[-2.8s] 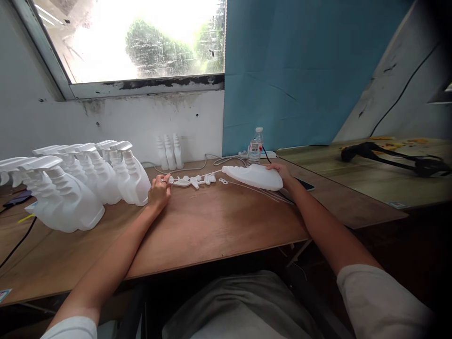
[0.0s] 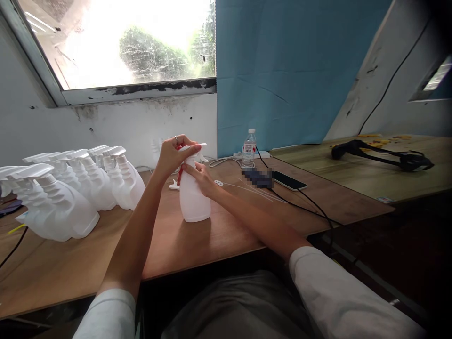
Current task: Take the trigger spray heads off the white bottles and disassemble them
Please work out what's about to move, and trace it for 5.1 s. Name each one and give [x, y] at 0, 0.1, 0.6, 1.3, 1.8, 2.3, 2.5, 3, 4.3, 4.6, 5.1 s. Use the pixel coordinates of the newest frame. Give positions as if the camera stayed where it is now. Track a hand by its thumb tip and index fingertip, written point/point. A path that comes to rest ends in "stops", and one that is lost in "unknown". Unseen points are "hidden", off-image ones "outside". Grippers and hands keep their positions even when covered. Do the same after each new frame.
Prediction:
white plastic bottle: [195, 198] [195, 197] [195, 197] [196, 198] [194, 200] [146, 214] [105, 218] [87, 207] stops
white trigger spray head: [192, 151] [192, 150] [192, 150] [195, 151] [194, 152] [131, 170] [75, 177] [56, 170] stops
white plastic bottle: [156, 159] [156, 159] [156, 159] [156, 159] [156, 159] [156, 159] [156, 159] [156, 159] [156, 150] [156, 149] [170, 144]
white plastic bottle: [164, 157] [164, 157] [164, 157] [164, 157] [164, 157] [164, 157] [164, 157] [164, 157] [167, 149] [166, 148] [182, 145]
white plastic bottle: [172, 156] [172, 156] [172, 156] [172, 156] [172, 156] [172, 156] [172, 156] [172, 156] hidden [173, 148] [191, 146]
left hand: [201, 146]/[195, 149] [201, 147]/[195, 149] [200, 147]/[193, 150] [203, 149]/[194, 152] [191, 170]/[182, 150] [155, 235]/[134, 212] [116, 234]/[91, 216] [100, 221]/[73, 204] [171, 164]/[163, 161] [170, 162]/[164, 161] [185, 163]/[178, 160]
right hand: [185, 164]/[184, 172] [190, 161]/[185, 171] [190, 163]/[187, 168] [202, 159]/[187, 174] [201, 162]/[185, 167] [159, 233]/[157, 199] [158, 254]/[149, 215] [161, 250]/[151, 221] unknown

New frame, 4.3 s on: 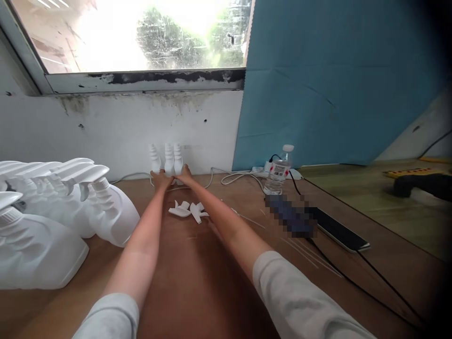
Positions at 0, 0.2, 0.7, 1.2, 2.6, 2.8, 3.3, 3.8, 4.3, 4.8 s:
white plastic bottle: [155, 160] [154, 159] [171, 163] [176, 186] [171, 220] stops
white plastic bottle: [169, 159] [168, 159] [189, 163] [191, 186] [191, 201] stops
white plastic bottle: hidden [177, 159] [201, 166] [213, 188] [209, 199] stops
white trigger spray head: [179, 210] [179, 210] [179, 210] [179, 210] [179, 210] [179, 215] [180, 220] [202, 245] [204, 244] [207, 247]
left hand: [173, 177]/[164, 172] [172, 175]/[164, 172] [190, 184]/[181, 177] [189, 201]/[182, 192] [187, 216]/[180, 206] [182, 223]/[178, 213] [178, 228]/[174, 226] [206, 267]/[204, 238] [209, 272]/[206, 246] [209, 276]/[211, 260]

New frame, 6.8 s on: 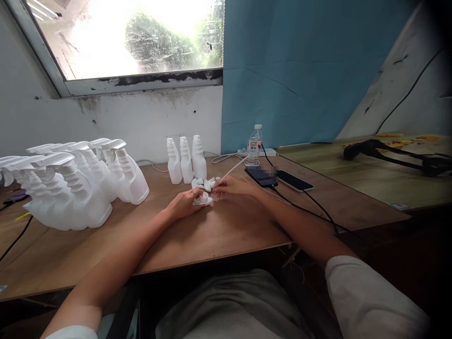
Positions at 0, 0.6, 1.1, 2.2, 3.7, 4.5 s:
white trigger spray head: [203, 199] [204, 199] [203, 199] [203, 199] [210, 194] [212, 194]
thin white dip tube: [232, 170] [213, 158] [210, 156] [202, 165] [191, 156] [189, 159]
left hand: [203, 206]/[203, 197] [202, 206]/[204, 197] [203, 206]/[204, 190] [204, 207]/[199, 200] [167, 174]/[163, 172] [164, 173]/[160, 171]
right hand: [213, 190]/[214, 193] [205, 189]/[207, 193] [205, 186]/[208, 192] [202, 190]/[207, 194] [211, 193]/[204, 186] [212, 195]/[206, 188]

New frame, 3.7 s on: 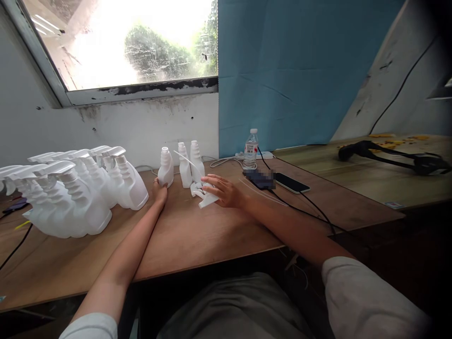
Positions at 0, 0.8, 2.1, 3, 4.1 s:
white plastic bottle: [165, 169] [165, 170] [198, 190] [195, 195] [194, 196]
white trigger spray head: [208, 198] [209, 198] [192, 147] [189, 151] [188, 152]
left hand: [166, 179]/[162, 177] [162, 178]/[159, 176] [192, 203]/[193, 193] [188, 149]/[188, 148] [188, 151]/[185, 154]
right hand: [209, 197]/[202, 190] [210, 199]/[203, 192] [194, 153]/[189, 156] [187, 161]/[185, 155] [185, 162]/[187, 161]

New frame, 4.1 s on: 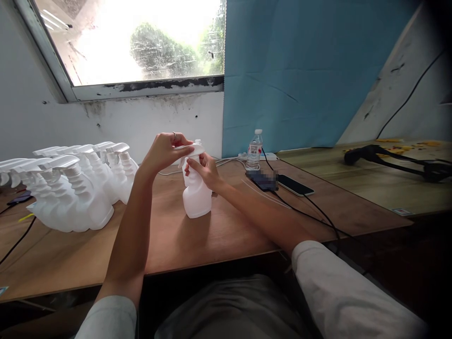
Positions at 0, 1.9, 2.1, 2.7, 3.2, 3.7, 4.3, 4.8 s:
white plastic bottle: [197, 195] [99, 202] stops
white trigger spray head: [193, 151] [72, 164] stops
white trigger spray head: [198, 188] [198, 188] [198, 188] [199, 185] [203, 196] [202, 198] stops
left hand: [193, 149]/[189, 152] [115, 217]/[97, 238] [149, 215]/[139, 228] [201, 196]/[202, 192] [203, 199]/[200, 199] [204, 202]/[204, 193] stops
right hand: [189, 160]/[191, 159] [222, 182]/[218, 179] [221, 185]/[216, 180] [220, 183]/[220, 187] [209, 193]/[207, 194] [210, 197]/[206, 197] [208, 199]/[207, 197] [209, 194]/[203, 191]

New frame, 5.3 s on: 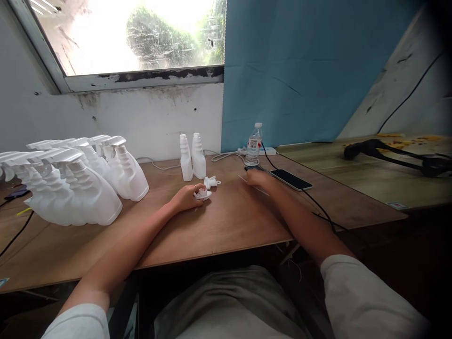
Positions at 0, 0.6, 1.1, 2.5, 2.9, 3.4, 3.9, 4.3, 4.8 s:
white plastic bottle: [186, 159] [186, 159] [186, 159] [186, 159] [184, 159] [172, 161] [176, 164] [180, 168] [200, 172]
white trigger spray head: [203, 195] [204, 193] [206, 195] [202, 198] [207, 190] [242, 172] [245, 170] [246, 164] [241, 156]
thin white dip tube: hidden [238, 192] [230, 147] [204, 160] [194, 144] [209, 155] [215, 160] [221, 167] hidden
left hand: [201, 201]/[206, 190] [202, 201]/[206, 189] [204, 202]/[208, 189] [189, 175]/[183, 170] [187, 172]/[180, 166] [168, 169]/[164, 168] [166, 175]/[166, 168] [165, 177]/[169, 167] [186, 180]/[185, 169]

